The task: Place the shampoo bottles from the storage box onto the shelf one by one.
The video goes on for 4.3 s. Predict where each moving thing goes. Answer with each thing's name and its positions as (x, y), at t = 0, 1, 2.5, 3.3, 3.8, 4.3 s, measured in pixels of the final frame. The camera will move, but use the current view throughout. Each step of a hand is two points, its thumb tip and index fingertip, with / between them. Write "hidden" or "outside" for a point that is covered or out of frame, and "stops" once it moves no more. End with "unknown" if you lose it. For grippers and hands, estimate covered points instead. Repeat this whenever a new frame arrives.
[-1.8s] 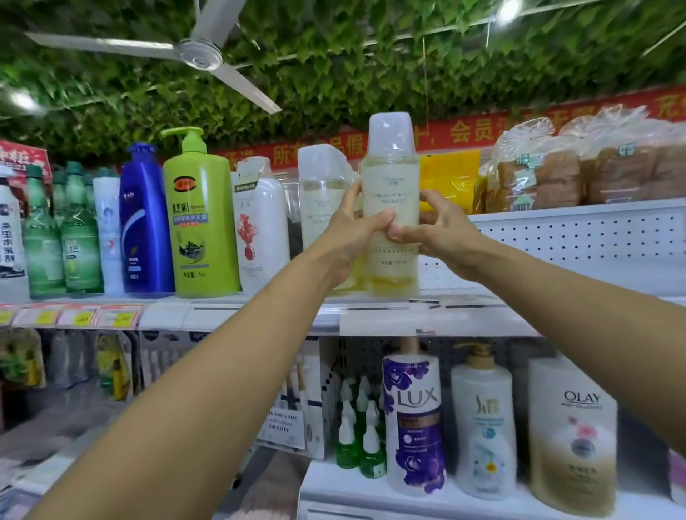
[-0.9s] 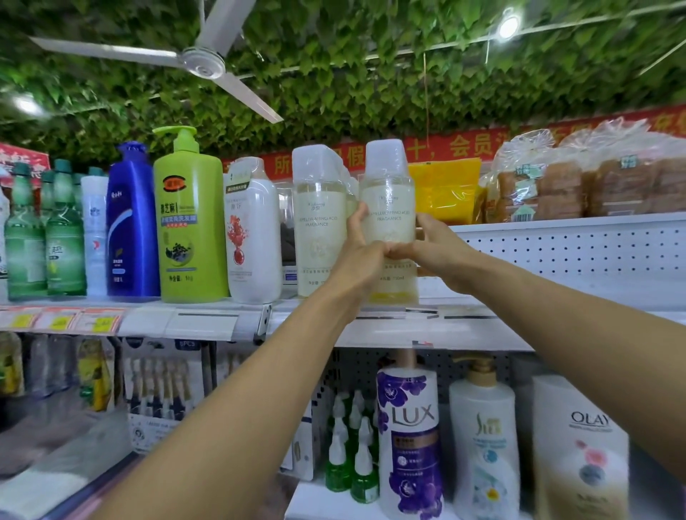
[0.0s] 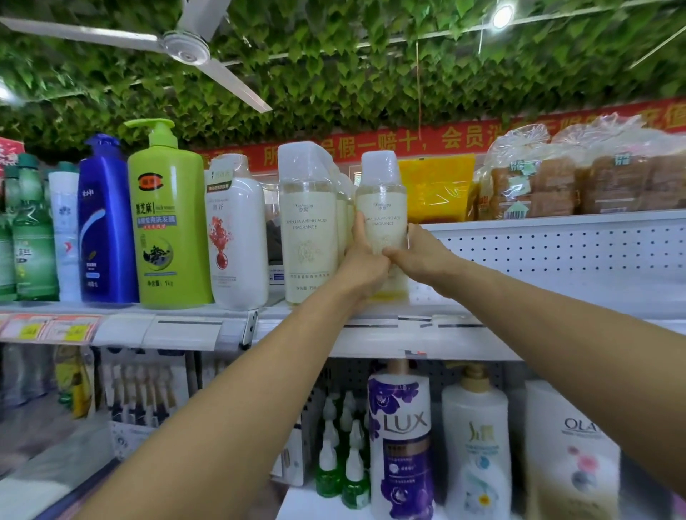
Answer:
left hand: (385, 261)/(357, 208) outside/(497, 504) outside outside outside outside
right hand: (382, 250)/(381, 232) outside/(547, 513) outside outside outside outside

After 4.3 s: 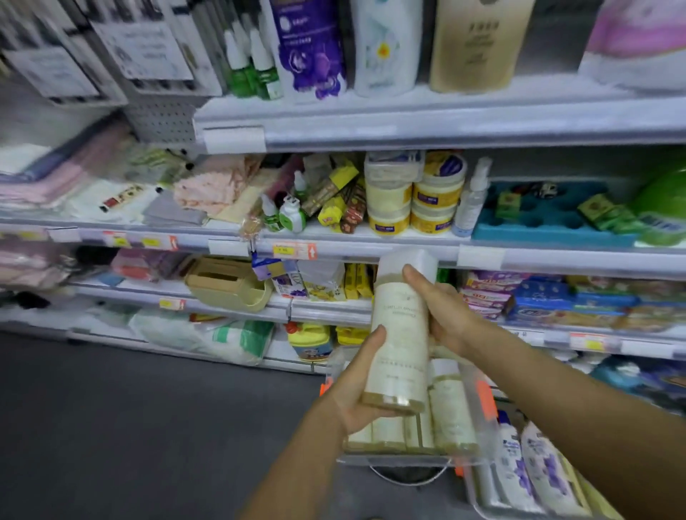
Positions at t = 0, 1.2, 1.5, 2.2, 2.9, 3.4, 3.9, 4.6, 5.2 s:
pale yellow shampoo bottle with white cap: (400, 330) outside outside hidden outside outside outside hidden hidden
left hand: (389, 329)/(412, 348) outside outside unknown
right hand: (399, 269)/(393, 288) outside outside unknown

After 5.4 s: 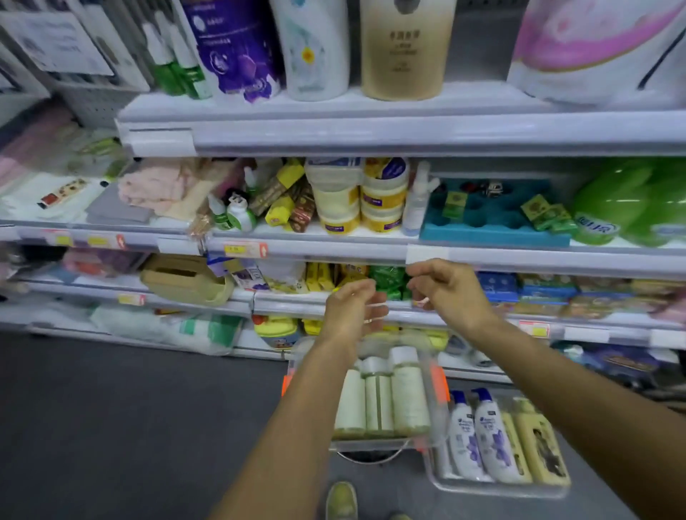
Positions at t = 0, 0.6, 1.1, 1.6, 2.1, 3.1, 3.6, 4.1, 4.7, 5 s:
pale yellow shampoo bottle with white cap: (408, 391) (408, 391) (406, 382) (398, 383) (377, 359) (302, 161) outside hidden hidden hidden
left hand: (372, 286)/(378, 284) (382, 384)/(390, 386) (389, 377)/(408, 392) (388, 377)/(401, 392) (369, 353)/(376, 360) (264, 143)/(315, 165) outside unknown
right hand: (419, 281)/(408, 274) (411, 392)/(415, 384) (401, 403)/(425, 387) (393, 403)/(413, 388) (368, 383)/(388, 358) (308, 179)/(319, 132) outside unknown

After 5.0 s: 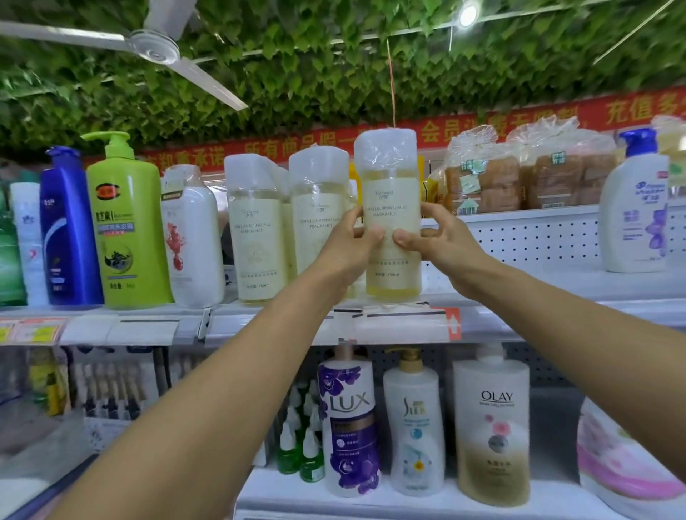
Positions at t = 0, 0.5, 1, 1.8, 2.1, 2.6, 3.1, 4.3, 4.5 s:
left hand: (380, 228)/(376, 211) (383, 259)/(373, 233) (384, 265)/(367, 247) (390, 271)/(384, 243) (412, 368)/(416, 351) outside outside outside outside
right hand: (391, 236)/(407, 208) (389, 259)/(399, 226) (382, 256)/(393, 236) (436, 253)/(434, 236) (483, 342)/(467, 327) outside outside outside outside

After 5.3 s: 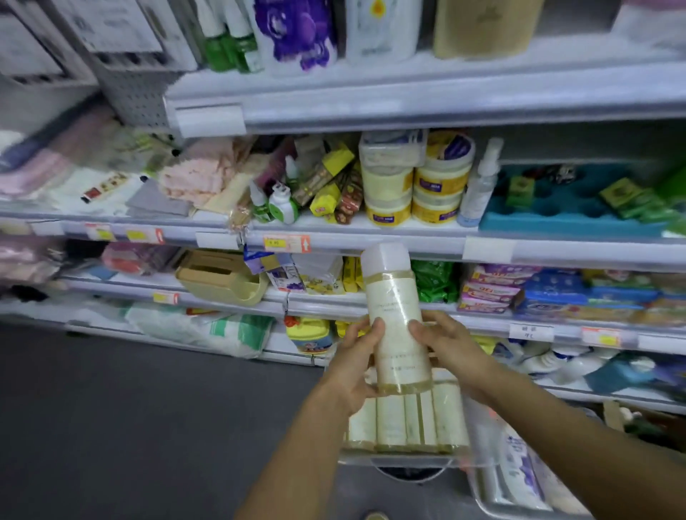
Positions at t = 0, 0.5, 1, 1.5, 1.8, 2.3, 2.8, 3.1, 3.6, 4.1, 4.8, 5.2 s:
pale yellow shampoo bottle with white cap: (396, 318) (388, 183) outside hidden hidden hidden hidden hidden hidden hidden hidden hidden
left hand: (384, 323)/(382, 320) (360, 198)/(364, 195) outside unknown
right hand: (408, 323)/(407, 316) (407, 190)/(410, 181) outside unknown

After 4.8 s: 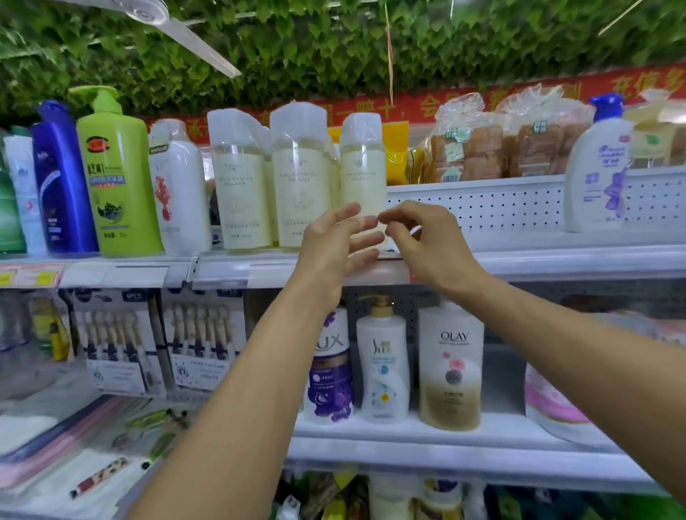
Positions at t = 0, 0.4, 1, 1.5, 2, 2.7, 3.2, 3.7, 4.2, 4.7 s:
pale yellow shampoo bottle with white cap: hidden hidden outside outside outside outside outside outside (471, 463) (424, 311)
left hand: (366, 220)/(361, 207) (364, 366)/(366, 354) outside outside outside outside outside outside (444, 421)/(459, 430) (414, 268)/(394, 279)
right hand: (394, 221)/(378, 218) (409, 362)/(392, 360) outside outside outside outside outside outside (470, 485)/(460, 432) (422, 307)/(417, 301)

